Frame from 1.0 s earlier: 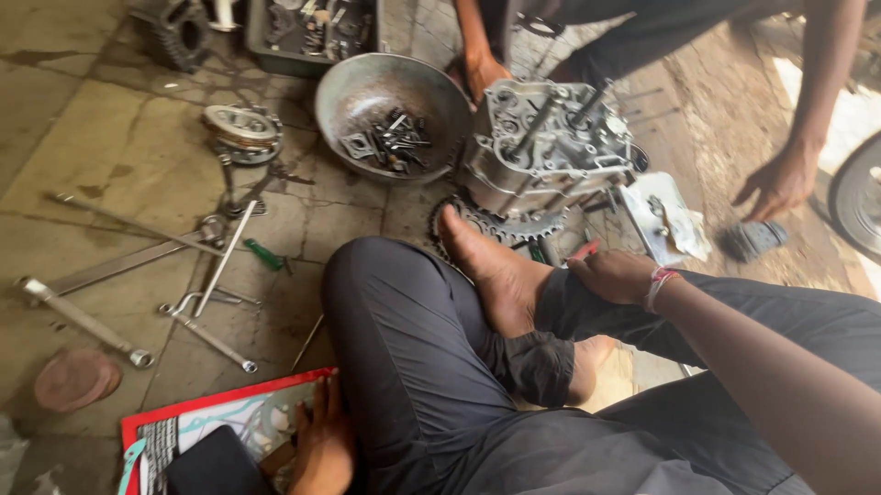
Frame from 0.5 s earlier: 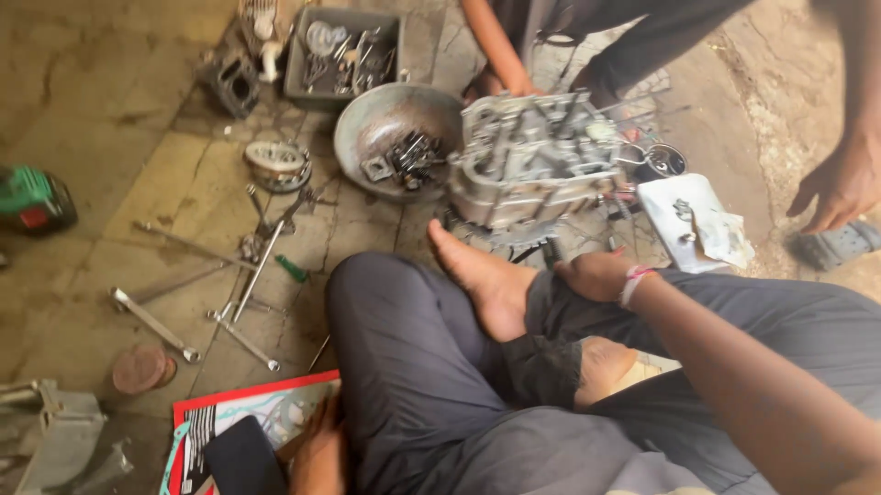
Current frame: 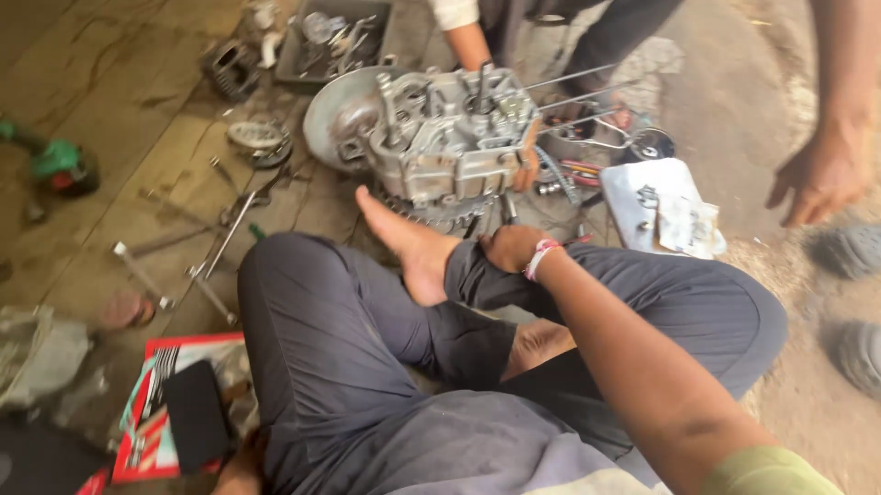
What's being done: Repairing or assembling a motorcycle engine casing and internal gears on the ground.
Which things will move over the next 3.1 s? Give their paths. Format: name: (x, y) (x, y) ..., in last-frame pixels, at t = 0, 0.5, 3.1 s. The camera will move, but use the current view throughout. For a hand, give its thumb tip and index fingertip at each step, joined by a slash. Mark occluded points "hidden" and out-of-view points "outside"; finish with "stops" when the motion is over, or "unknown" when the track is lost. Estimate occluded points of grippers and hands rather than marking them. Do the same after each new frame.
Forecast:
left hand: outside/(307, 484) (290, 458)/(297, 433) (246, 132)/(244, 136)
right hand: (480, 238)/(505, 252) (479, 291)/(471, 285) (544, 393)/(552, 385)

